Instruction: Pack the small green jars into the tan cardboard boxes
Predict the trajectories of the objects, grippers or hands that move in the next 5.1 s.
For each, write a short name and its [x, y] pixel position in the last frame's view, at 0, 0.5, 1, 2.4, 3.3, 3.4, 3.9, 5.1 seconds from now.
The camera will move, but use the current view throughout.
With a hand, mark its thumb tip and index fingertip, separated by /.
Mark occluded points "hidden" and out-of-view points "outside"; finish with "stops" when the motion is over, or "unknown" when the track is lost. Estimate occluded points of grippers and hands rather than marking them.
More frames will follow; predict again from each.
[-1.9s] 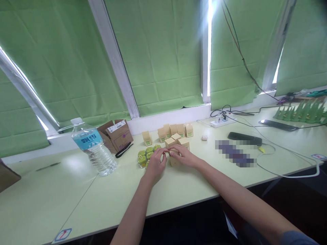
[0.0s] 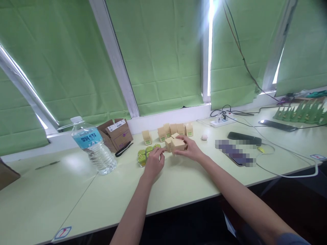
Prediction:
small tan cardboard box: [178, 146] [197, 137] [187, 143] [186, 141] stops
small tan cardboard box: [175, 136] [175, 136] [175, 136] [175, 136] [185, 126] [192, 128] [197, 133] [194, 140]
left hand: [162, 154]/[168, 151] [162, 155]/[168, 153] [162, 155]/[168, 153] [176, 139]/[172, 142] [184, 124]/[185, 119] [191, 125]/[191, 119] [177, 143]/[176, 135] [173, 153]/[172, 143]
right hand: [176, 153]/[176, 139] [194, 139]/[198, 131] [189, 143]/[187, 136] [183, 146]/[185, 133] [187, 136]/[193, 124] [189, 134]/[195, 122] [196, 134]/[200, 126] [197, 141]/[193, 135]

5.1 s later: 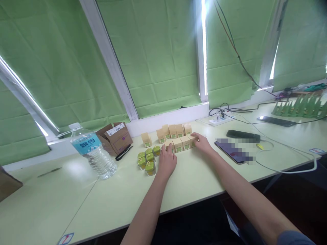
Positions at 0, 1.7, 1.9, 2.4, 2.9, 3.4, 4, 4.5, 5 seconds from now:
small tan cardboard box: [147, 140] [147, 140] [147, 140] [147, 140] [147, 140] [147, 140] [147, 141] [170, 148] [173, 161]
small green-lidded jar: [150, 167] [150, 167] [150, 167] [150, 167] [150, 167] [172, 156] [173, 157] [181, 142] [178, 147]
left hand: [172, 154]/[171, 144] [173, 156]/[171, 143] [175, 156]/[171, 142] [175, 147]/[171, 137] [153, 170]/[154, 166] [159, 142]/[161, 139] [144, 141]/[146, 140] [163, 146]/[168, 143] [173, 156]/[170, 150]
right hand: [196, 141]/[191, 135] [196, 143]/[192, 136] [190, 143]/[191, 135] [192, 140]/[194, 130] [172, 155]/[167, 152] [170, 163]/[168, 155] [171, 163]/[168, 155] [182, 137]/[180, 135] [176, 144]/[174, 141]

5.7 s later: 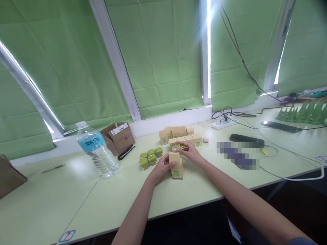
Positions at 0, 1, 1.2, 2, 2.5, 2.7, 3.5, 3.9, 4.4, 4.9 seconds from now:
left hand: [175, 163]/[176, 154] [176, 165]/[171, 156] [176, 164]/[170, 156] [177, 163]/[169, 155] [173, 158]/[170, 151] [169, 156]/[168, 154] [170, 155]/[171, 151] [172, 156]/[172, 153] [168, 154]/[167, 154] [170, 155]/[170, 157]
right hand: [176, 150]/[176, 143] [178, 148]/[176, 145] [179, 148]/[176, 145] [176, 153]/[172, 156] [177, 149]/[174, 153] [177, 151]/[171, 149] [177, 151]/[174, 153] [178, 148]/[174, 152] [176, 152]/[175, 155] [176, 153]/[180, 161]

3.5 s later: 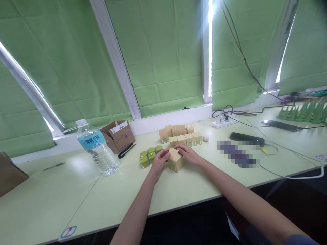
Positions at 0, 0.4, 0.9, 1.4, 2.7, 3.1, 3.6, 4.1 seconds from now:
small tan cardboard box: [175, 161] [175, 162] [175, 161] [175, 162] [175, 148] [175, 148] stops
left hand: [170, 153]/[171, 149] [172, 154]/[173, 151] [169, 152]/[167, 153] [170, 153]/[170, 155] [174, 162]/[176, 153] [173, 162]/[176, 154] [164, 148]/[168, 147] [164, 137]/[163, 132]
right hand: [177, 149]/[174, 151] [178, 147]/[174, 150] [176, 150]/[175, 153] [176, 151]/[180, 160] [180, 152]/[181, 150] [180, 153]/[179, 148] [181, 157]/[184, 160] [181, 158]/[180, 160]

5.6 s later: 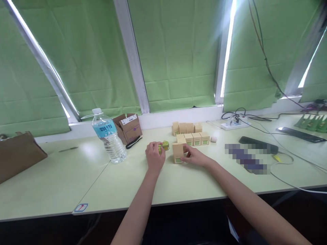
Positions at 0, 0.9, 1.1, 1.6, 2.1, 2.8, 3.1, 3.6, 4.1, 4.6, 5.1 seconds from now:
small tan cardboard box: [178, 153] [178, 155] [177, 157] [173, 161] [174, 161] [174, 160] [175, 160] [175, 159] [177, 157] stops
small green-lidded jar: hidden [168, 153] [165, 148] [166, 146] [166, 147] [168, 147] hidden hidden hidden hidden hidden
left hand: [161, 148]/[163, 145] [171, 155]/[171, 150] [168, 148]/[167, 144] [168, 144]/[168, 140] [162, 142]/[165, 141] [170, 146]/[170, 145] [174, 149]/[175, 148] [173, 151]/[175, 151] [176, 153]/[172, 149] [174, 149]/[174, 148] [174, 151]/[173, 151]
right hand: [182, 159]/[179, 148] [181, 160]/[178, 150] [181, 161]/[178, 149] [178, 168]/[176, 153] [178, 167]/[177, 152] [179, 166]/[178, 152] [179, 166]/[179, 151] [179, 165]/[178, 150] [179, 157]/[176, 153] stops

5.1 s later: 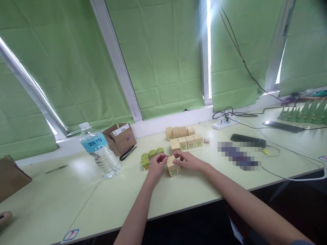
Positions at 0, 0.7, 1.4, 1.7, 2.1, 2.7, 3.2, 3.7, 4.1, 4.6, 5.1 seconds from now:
small tan cardboard box: [173, 166] [188, 150] [185, 149] stops
small tan cardboard box: [191, 131] [191, 131] [191, 131] [191, 131] [191, 131] [188, 131] [193, 127] [169, 168] [169, 165] [166, 170] [166, 169]
small green-lidded jar: [146, 163] [146, 163] [146, 163] [146, 163] [146, 163] [166, 164] [165, 166] [153, 156] [155, 154] [157, 156] [160, 156]
left hand: [169, 157]/[168, 158] [170, 165]/[173, 165] [172, 164]/[176, 160] [175, 164]/[179, 156] [155, 156]/[158, 154] [171, 167]/[172, 162] [171, 170]/[172, 162] [156, 152]/[152, 149] [152, 153]/[155, 149] [160, 155]/[158, 148] [161, 157]/[160, 149]
right hand: [174, 161]/[172, 158] [190, 152]/[189, 142] [187, 152]/[195, 158] [185, 157]/[186, 160] [186, 160]/[187, 163] [187, 128]/[187, 133] [195, 122]/[196, 118] [172, 156]/[166, 151] [169, 167]/[169, 149] [168, 177]/[165, 163] [169, 175]/[168, 159]

